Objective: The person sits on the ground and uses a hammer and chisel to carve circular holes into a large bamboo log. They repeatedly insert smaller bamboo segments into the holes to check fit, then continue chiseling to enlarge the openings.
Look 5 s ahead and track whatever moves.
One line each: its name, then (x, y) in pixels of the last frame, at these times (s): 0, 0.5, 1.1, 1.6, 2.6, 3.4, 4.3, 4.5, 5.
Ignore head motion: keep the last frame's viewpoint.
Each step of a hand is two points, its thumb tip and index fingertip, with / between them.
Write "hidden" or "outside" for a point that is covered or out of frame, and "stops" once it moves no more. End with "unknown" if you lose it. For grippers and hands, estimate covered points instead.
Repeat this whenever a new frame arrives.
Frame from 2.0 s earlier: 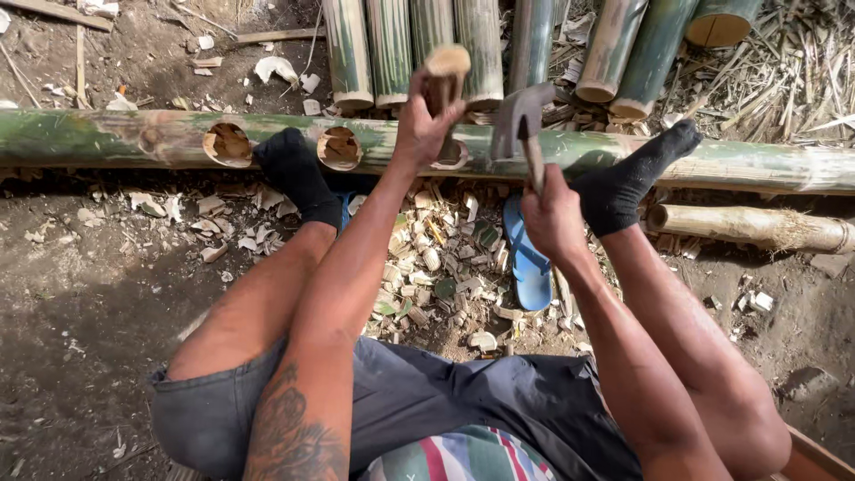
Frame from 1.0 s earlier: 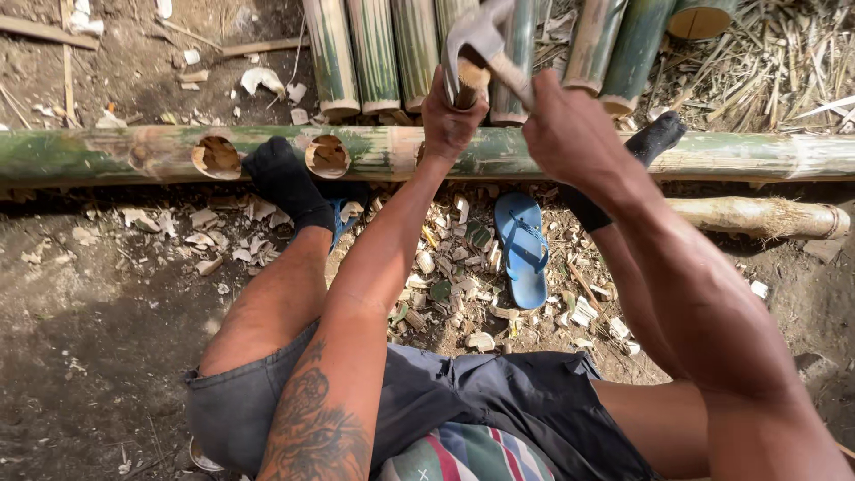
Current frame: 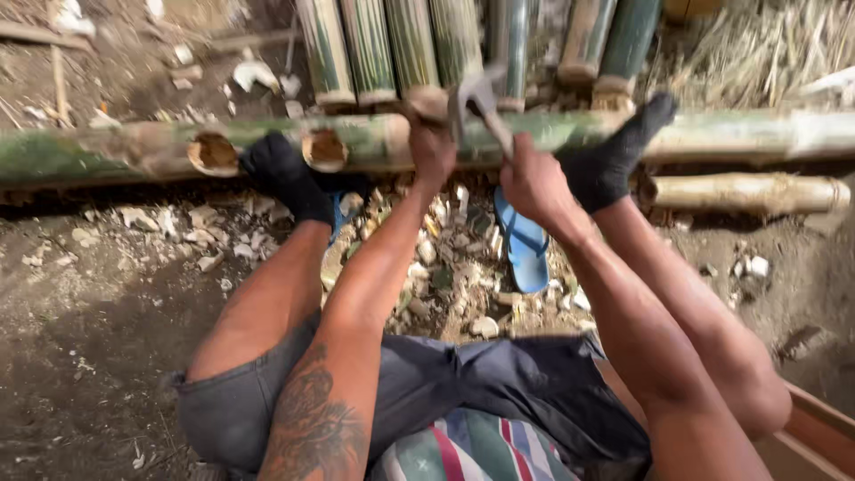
claw hammer with wooden handle: (486, 112) (546, 115) (478, 135) (489, 133) (540, 156) (595, 137) (520, 155) (525, 164) (508, 152)
chisel with wooden handle: (429, 120) (433, 98) (450, 143) (459, 141) (446, 124) (461, 151) (407, 117) (400, 110) (408, 124)
left hand: (441, 117)/(411, 102) (457, 88)/(435, 63) (488, 133)/(474, 109) (490, 148)/(477, 125) (475, 118)/(466, 103) (481, 159)/(481, 128) (438, 109)/(403, 96) (400, 88)/(383, 78) (436, 114)/(414, 103)
right hand: (510, 168)/(518, 156) (556, 175)/(557, 170) (519, 163)/(525, 165) (517, 181)/(520, 173) (541, 209)/(548, 202) (567, 188)/(571, 182) (523, 210)/(530, 202) (524, 212)/(527, 207) (515, 209)/(515, 206)

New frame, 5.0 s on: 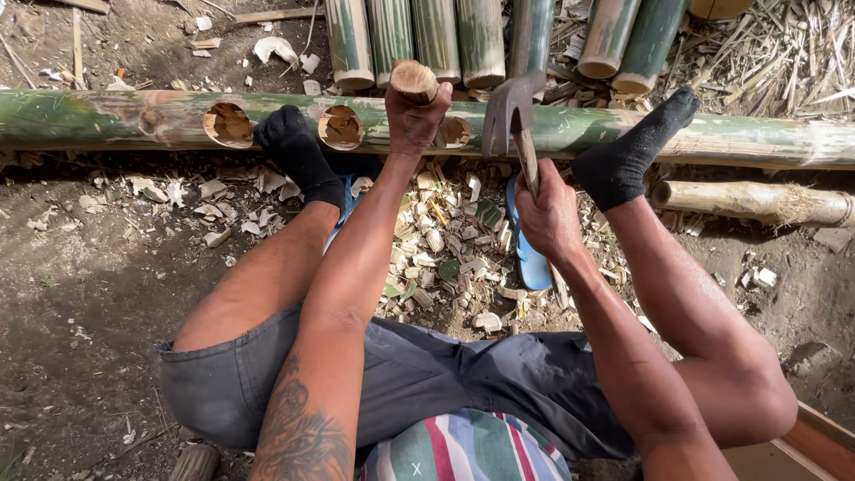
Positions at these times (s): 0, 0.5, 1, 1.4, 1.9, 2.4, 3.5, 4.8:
claw hammer with wooden handle: (520, 128) (452, 114) (453, 116) (472, 134) (540, 153) (552, 148) (552, 136) (499, 104)
chisel with wooden handle: (419, 98) (427, 123) (434, 131) (442, 142) (460, 88) (478, 104) (477, 119) (411, 119)
left hand: (449, 88)/(427, 76) (451, 115)/(435, 93) (462, 131)/(449, 109) (467, 135)/(455, 114) (493, 98)/(475, 59) (501, 106)/(496, 84) (500, 135)/(505, 115) (440, 108)/(418, 97)
right hand: (524, 186)/(524, 184) (502, 154)/(503, 147) (497, 144)/(500, 142) (500, 180)/(503, 161) (534, 203)/(535, 200) (542, 201)/(544, 197) (560, 186)/(573, 178) (515, 160)/(522, 149)

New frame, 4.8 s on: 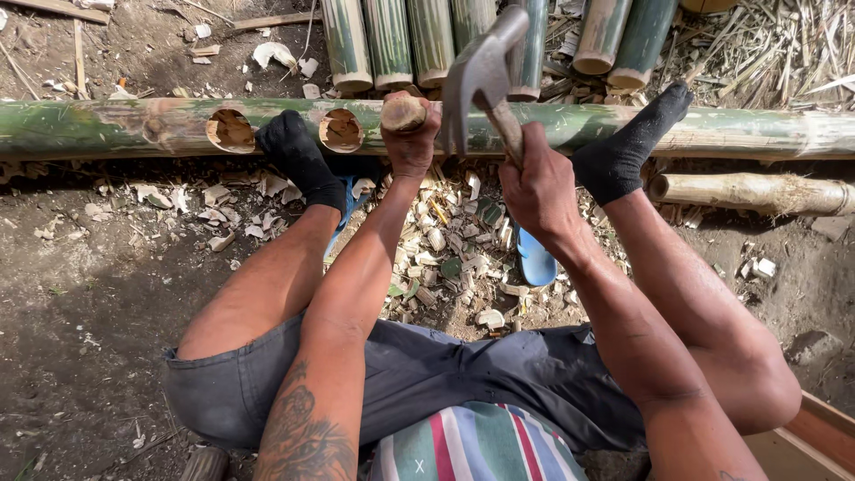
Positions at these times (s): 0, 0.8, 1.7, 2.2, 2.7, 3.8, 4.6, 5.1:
claw hammer with wooden handle: (494, 104) (464, 124) (525, 148) (542, 151) (540, 138) (487, 112) (524, 138) (495, 182)
chisel with wooden handle: (407, 120) hidden (459, 130) (450, 120) (450, 100) (462, 125) (457, 149) (456, 164)
left hand: (436, 108)/(413, 98) (439, 123)/(444, 109) (481, 144)/(470, 120) (474, 115)/(451, 84) (479, 95)/(458, 73) (493, 128)/(484, 105) (484, 156)/(488, 133) (481, 176)/(481, 150)
right hand: (512, 160)/(519, 149) (504, 158)/(511, 158) (533, 191)/(541, 179) (542, 201)/(543, 197) (539, 187)/(542, 183) (528, 161)/(533, 147) (540, 184)/(545, 171) (514, 200)/(519, 190)

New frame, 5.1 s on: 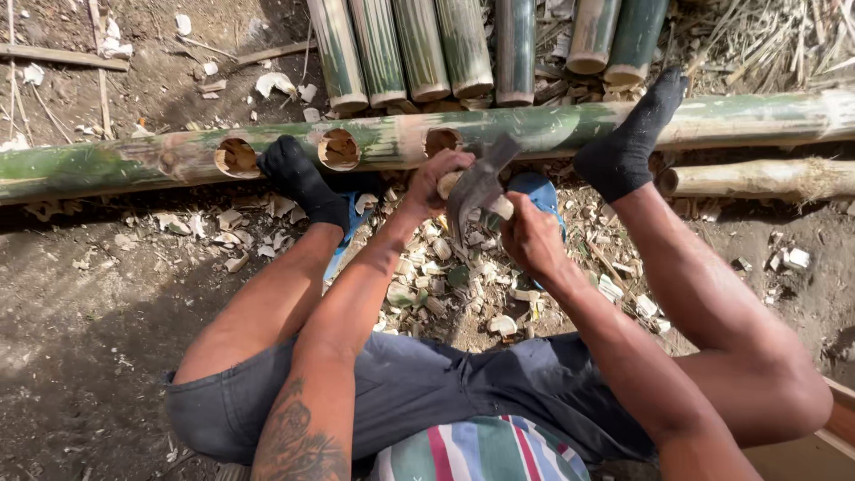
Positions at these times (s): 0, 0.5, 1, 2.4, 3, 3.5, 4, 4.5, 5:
claw hammer with wooden handle: (486, 195) (513, 133) (475, 102) (489, 175) (543, 207) (519, 223) (502, 209) (535, 200) (515, 227)
chisel with wooden handle: (449, 179) (415, 104) (414, 113) (442, 169) (471, 193) (464, 181) (460, 180) (475, 196) (450, 194)
left hand: (474, 189)/(472, 164) (442, 106)/(430, 94) (452, 123)/(437, 101) (470, 174)/(453, 157) (498, 202)/(504, 201) (488, 199)/(484, 185) (488, 196)/(480, 182) (495, 215)/(494, 206) (469, 211)/(472, 201)
right hand: (506, 212)/(510, 202) (514, 175)/(523, 170) (501, 144)/(507, 127) (513, 199)/(516, 197) (535, 229)/(546, 228) (522, 235)/(525, 236) (515, 231)/(523, 236) (541, 219)/(540, 236) (527, 251)/(539, 261)

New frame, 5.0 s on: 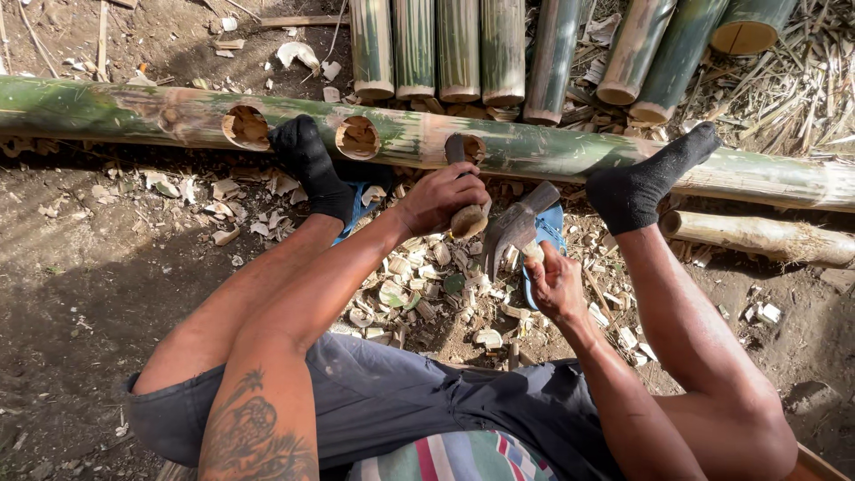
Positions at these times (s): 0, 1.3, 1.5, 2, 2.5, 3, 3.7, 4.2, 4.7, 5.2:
claw hammer with wooden handle: (522, 234) (477, 196) (497, 233) (523, 220) (543, 239) (498, 282) (489, 246) (476, 308) (478, 303) (494, 218)
chisel with wooden handle: (464, 191) (456, 172) (467, 170) (477, 184) (483, 203) (478, 210) (476, 198) (461, 204) (477, 208) (472, 192)
left hand: (480, 211)/(485, 201) (483, 189)/(482, 165) (475, 186)/(479, 157) (510, 205)/(518, 177) (483, 205)/(503, 211) (474, 223)/(488, 226) (478, 215)/(494, 217) (464, 211)/(474, 215) (474, 204)/(490, 201) (485, 197)/(500, 186)
right hand: (532, 260)/(539, 271) (496, 223)/(512, 235) (506, 228)/(516, 228) (533, 237)/(539, 250) (548, 260)/(565, 274) (511, 304)/(540, 297) (500, 278)/(526, 281) (492, 310)/(515, 297) (495, 314)/(523, 302) (505, 255)/(525, 263)

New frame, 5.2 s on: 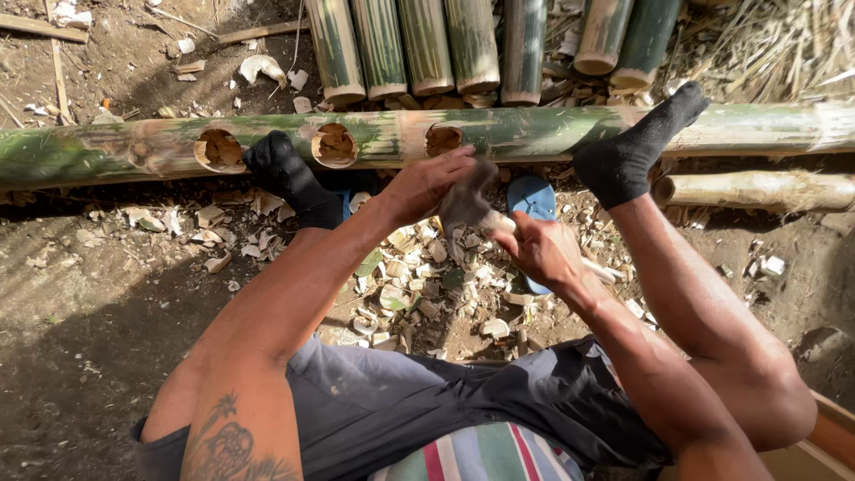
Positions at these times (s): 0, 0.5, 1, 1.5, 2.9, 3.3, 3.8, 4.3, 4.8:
claw hammer with wooden handle: (480, 211) (497, 202) (499, 250) (487, 222) (528, 222) (508, 216) (585, 268) (503, 186) (530, 216)
chisel with wooden handle: (456, 186) (461, 175) (467, 193) (469, 180) (485, 176) (484, 162) (481, 164) (471, 160) (483, 187)
left hand: (469, 190)/(483, 176) (463, 182)/(474, 179) (473, 200)/(485, 200) (482, 190)/(492, 180) (502, 191)/(512, 187) (498, 184)/(512, 180) (493, 178)/(502, 161) (496, 180)/(503, 160) (476, 198)/(503, 191)
right hand: (495, 248)/(516, 253) (511, 228)/(529, 239) (513, 267)/(540, 275) (506, 255)/(530, 260) (535, 249)/(553, 263) (526, 244)/(535, 251) (548, 232)/(545, 233) (524, 211)/(526, 210) (538, 244)/(542, 256)

